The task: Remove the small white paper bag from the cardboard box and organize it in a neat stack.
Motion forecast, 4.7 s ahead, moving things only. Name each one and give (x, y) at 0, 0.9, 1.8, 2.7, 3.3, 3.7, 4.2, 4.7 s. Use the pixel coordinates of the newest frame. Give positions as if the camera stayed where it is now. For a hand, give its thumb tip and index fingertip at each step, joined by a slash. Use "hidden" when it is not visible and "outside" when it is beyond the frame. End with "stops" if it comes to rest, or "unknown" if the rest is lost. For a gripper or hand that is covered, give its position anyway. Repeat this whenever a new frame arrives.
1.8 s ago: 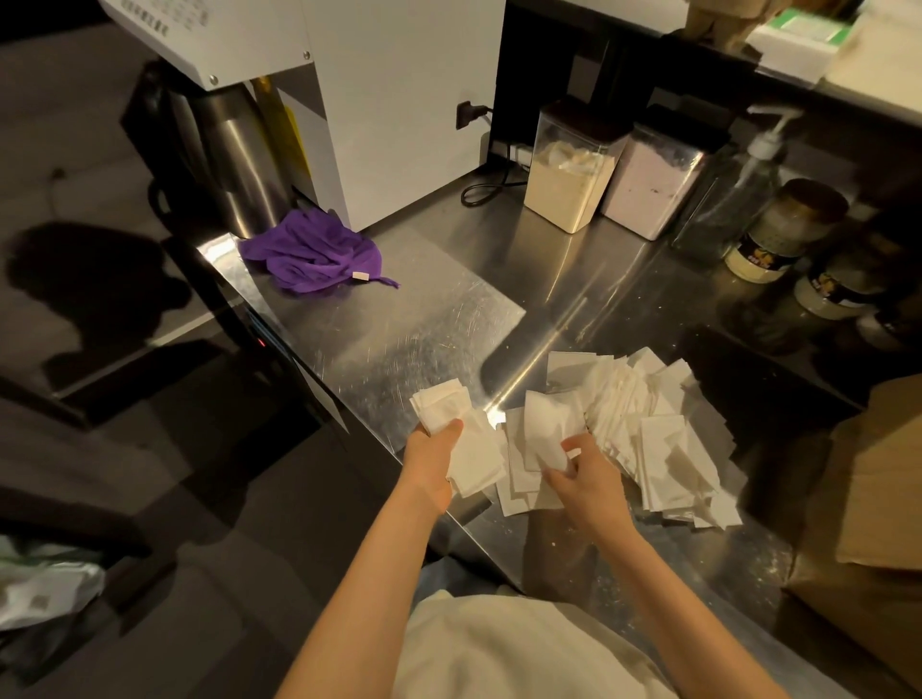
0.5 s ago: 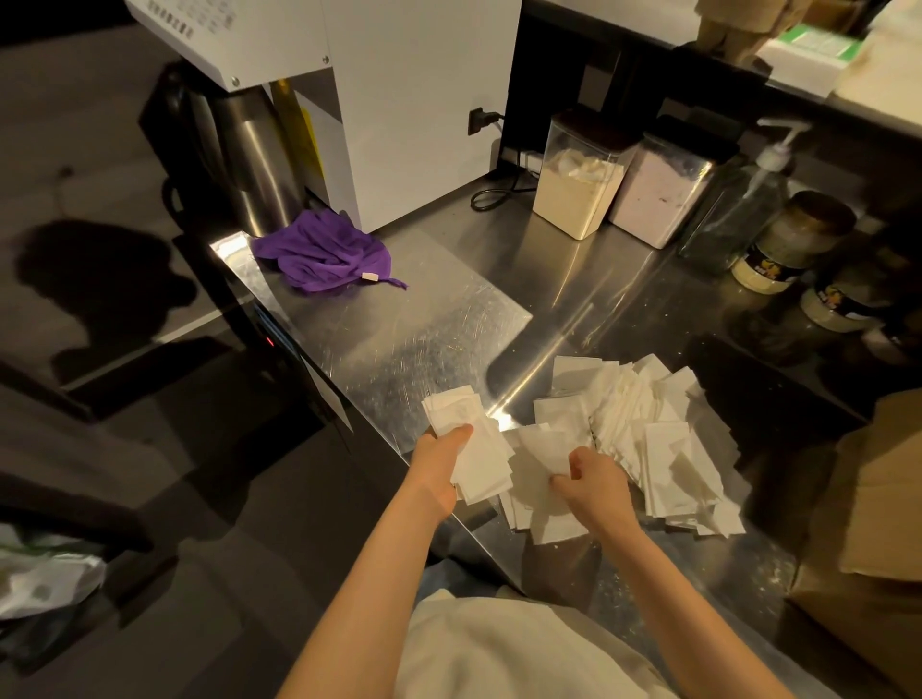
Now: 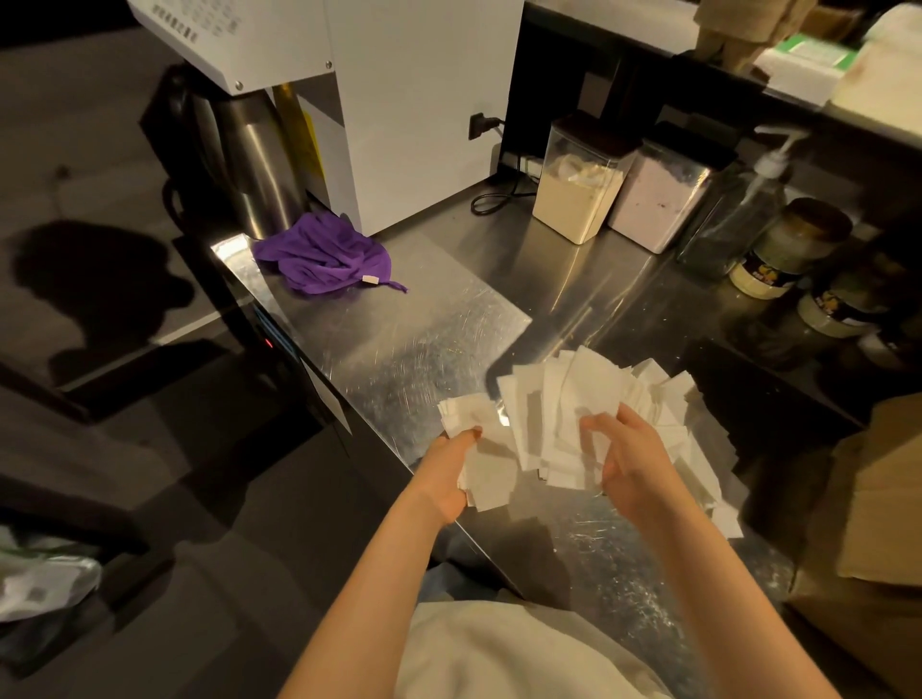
stack of white paper bags: (483, 450) (488, 440) (508, 448) (522, 445) (513, 452) (516, 449) (532, 449) (541, 450)
small bunch of white paper bags: (569, 418) (546, 432) (540, 442) hidden hidden hidden hidden hidden
left hand: (483, 429)/(487, 428) (494, 419)/(511, 418) (496, 403)/(522, 412) (488, 396)/(529, 405) (513, 426)/(521, 425) (518, 434)/(523, 426) (535, 441)/(540, 431) (545, 439)/(545, 431)
right hand: (578, 420)/(571, 412) (557, 424)/(557, 412) (543, 440)/(545, 412) (563, 414)/(557, 398) (550, 421)/(536, 423) (549, 429)/(539, 429) (671, 429)/(679, 415) (653, 483)/(692, 453)

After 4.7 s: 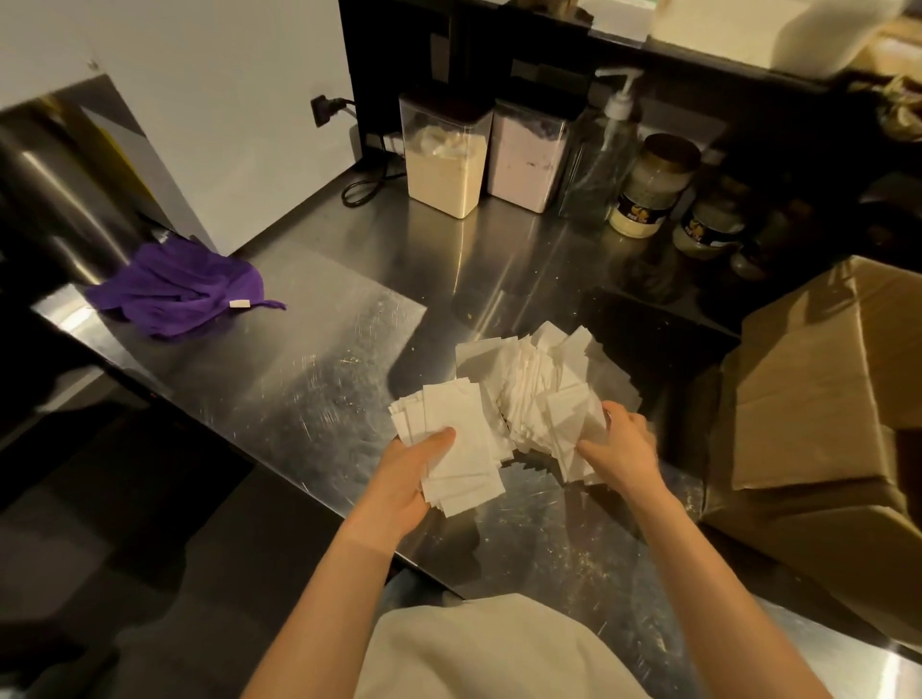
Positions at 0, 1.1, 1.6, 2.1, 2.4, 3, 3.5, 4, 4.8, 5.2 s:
stack of white paper bags: (452, 444) (451, 449) (452, 453) (458, 486) (448, 473) (444, 458) (441, 455) (456, 477) (443, 447) (449, 436)
small bunch of white paper bags: (579, 425) (570, 427) (577, 371) (476, 389) (459, 424) (484, 411) (439, 448) (442, 427) (462, 417) hidden
left hand: (452, 433)/(454, 422) (451, 436)/(449, 424) (452, 443)/(452, 430) (457, 439)/(456, 444) (439, 449)/(438, 432) (425, 430)/(444, 427) (422, 432)/(445, 434) (448, 428)/(460, 423) (422, 419)/(446, 409) (435, 415)/(449, 406)
right hand: (569, 443)/(600, 404) (587, 426)/(580, 423) (616, 355)/(614, 352) (505, 368)/(500, 358) (506, 382)/(508, 384) (507, 391)/(507, 387) (446, 457)/(443, 432) (472, 398)/(482, 419) (472, 394)/(469, 390) (477, 400)/(472, 395)

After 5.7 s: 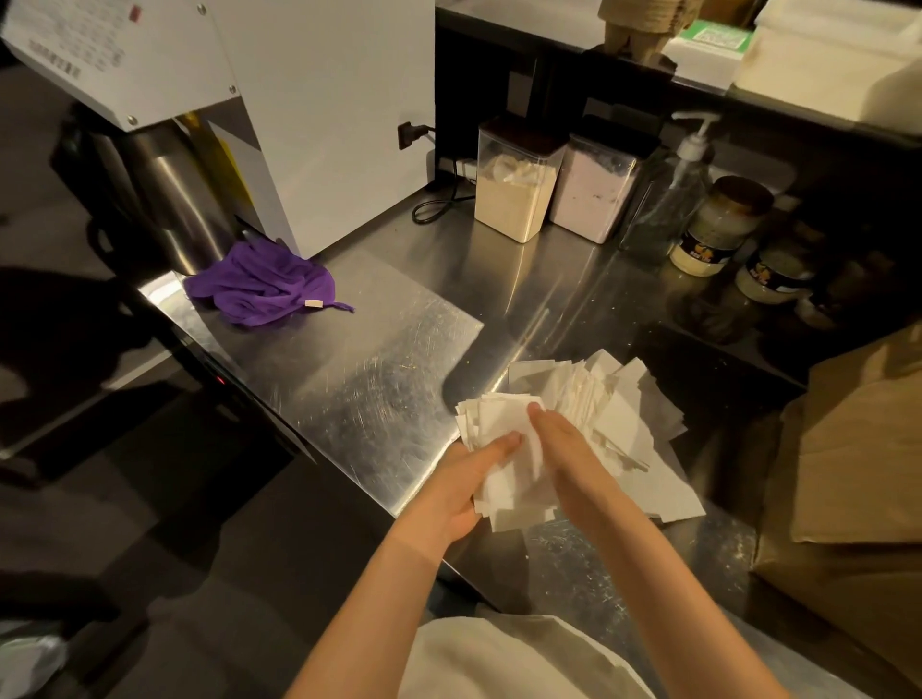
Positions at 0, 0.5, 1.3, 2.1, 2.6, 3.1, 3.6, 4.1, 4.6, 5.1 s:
stack of white paper bags: (507, 458) (491, 454) (498, 459) (492, 458) (509, 461) (505, 466) (487, 446) (494, 472) (495, 495) (490, 489)
small bunch of white paper bags: hidden (617, 434) (612, 434) (616, 394) (528, 454) hidden hidden hidden hidden hidden
left hand: (518, 440)/(518, 434) (496, 436)/(496, 433) (503, 442)/(506, 432) (496, 440)/(494, 430) (493, 418)/(514, 419) (510, 432)/(515, 430) (493, 432)/(498, 427) (475, 501)/(475, 448) (478, 515)/(477, 471) (474, 510)/(471, 448)
right hand: (534, 402)/(521, 410) (614, 428)/(639, 396) (634, 433)/(624, 420) (623, 405)/(621, 419) (548, 425)/(539, 426) (520, 396)/(542, 385) (486, 470)/(495, 434) (518, 504)/(519, 457) (504, 521)/(522, 442) (503, 516)/(514, 451)

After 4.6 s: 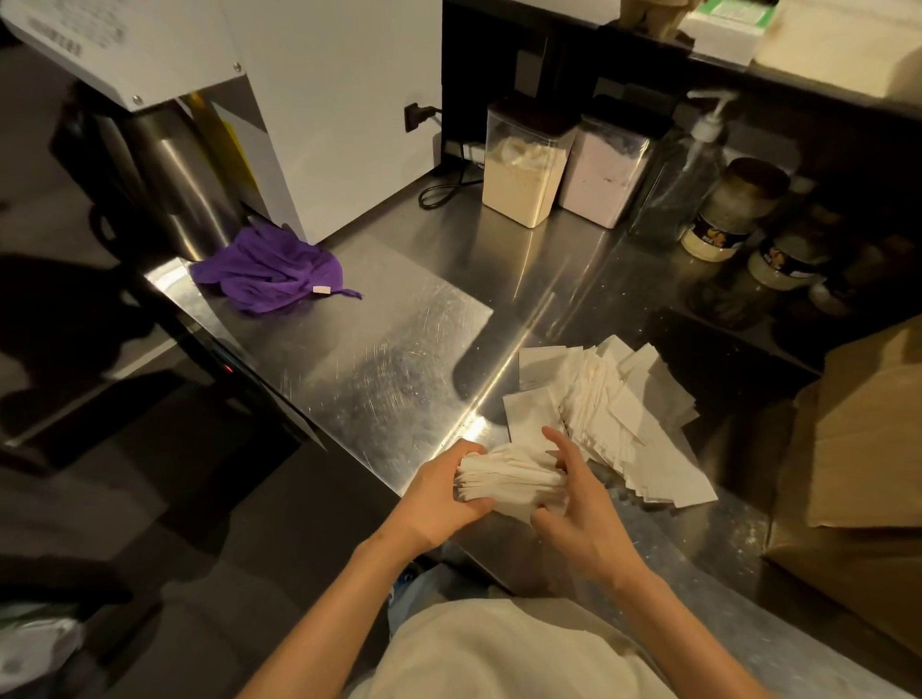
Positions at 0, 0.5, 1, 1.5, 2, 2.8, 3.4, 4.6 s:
stack of white paper bags: (510, 480) (505, 474) (510, 473) (496, 480) (502, 482) (565, 386) (696, 222) outside
left hand: (492, 500)/(491, 456) (488, 495)/(485, 434) (490, 498)/(495, 431) (494, 503)/(499, 417) (487, 489)/(497, 450) (571, 375)/(567, 376) (722, 192)/(702, 183) outside
right hand: (520, 506)/(537, 428) (517, 501)/(529, 436) (512, 508)/(526, 431) (504, 503)/(498, 452) (512, 499)/(502, 448) (560, 391)/(544, 383) (724, 190)/(694, 197) outside

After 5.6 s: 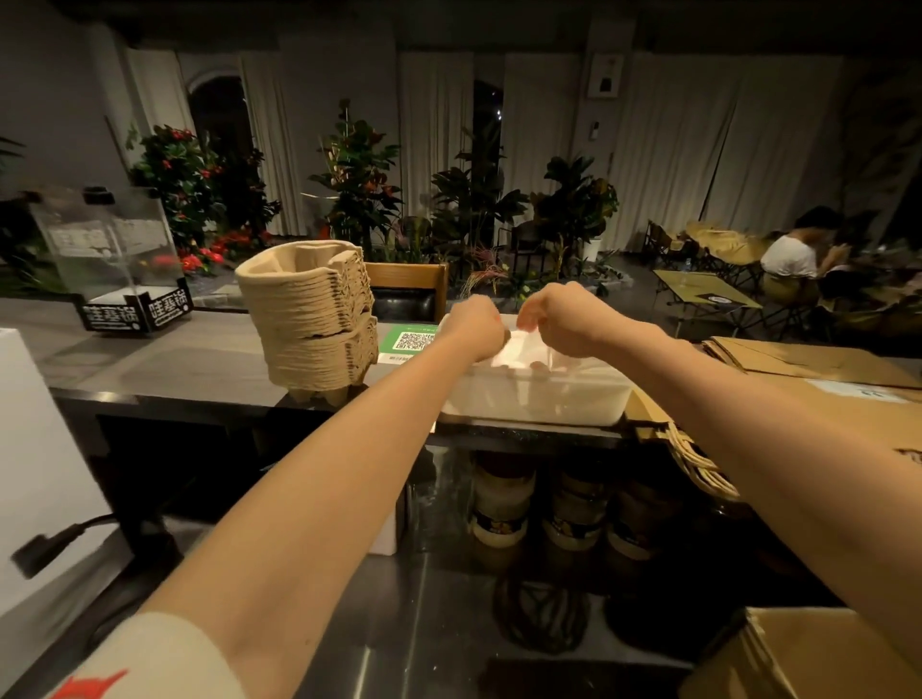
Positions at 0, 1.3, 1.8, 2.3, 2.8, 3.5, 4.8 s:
left hand: (499, 331)/(497, 332) outside outside outside outside outside outside
right hand: (554, 320)/(518, 325) outside outside outside outside outside outside

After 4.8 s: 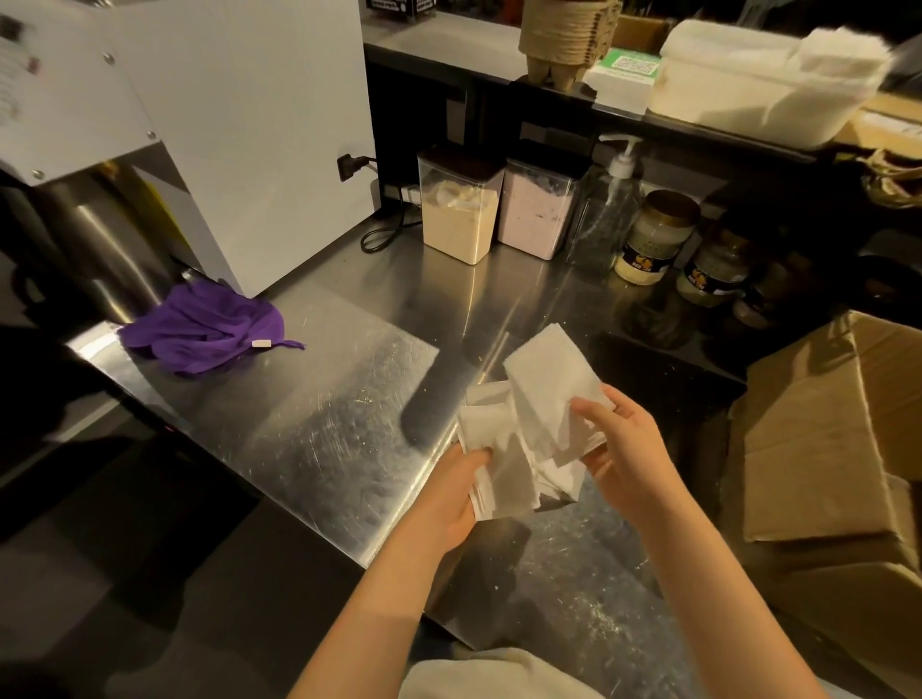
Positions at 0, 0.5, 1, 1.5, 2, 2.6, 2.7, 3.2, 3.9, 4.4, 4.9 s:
stack of white paper bags: (496, 461) (494, 449) (497, 449) (455, 455) (447, 458) (454, 463) (454, 464) (462, 462) (481, 468) (484, 469) (489, 475)
small bunch of white paper bags: (556, 389) (515, 439) hidden hidden hidden hidden hidden hidden hidden hidden hidden
small bunch of white paper bags: hidden hidden hidden (548, 441) (543, 440) (560, 443) (560, 443) (549, 405) (505, 459) hidden hidden
left hand: (494, 451)/(499, 432) (481, 417)/(505, 408) (497, 429)/(497, 413) (461, 442)/(457, 432) (449, 442)/(444, 432) (457, 446)/(451, 438) (459, 446)/(453, 438) (467, 451)/(463, 444) (477, 433)/(492, 431) (492, 446)/(493, 443) (496, 456)/(494, 447)
right hand: (568, 399)/(556, 390) (522, 432)/(525, 443) (533, 417)/(539, 412) (549, 442)/(569, 421) (527, 478)/(552, 425) (578, 461)/(572, 457) (577, 459)/(572, 457) (574, 401)/(562, 393) (514, 418)/(528, 410) (512, 425)/(516, 408) (496, 422)/(494, 419)

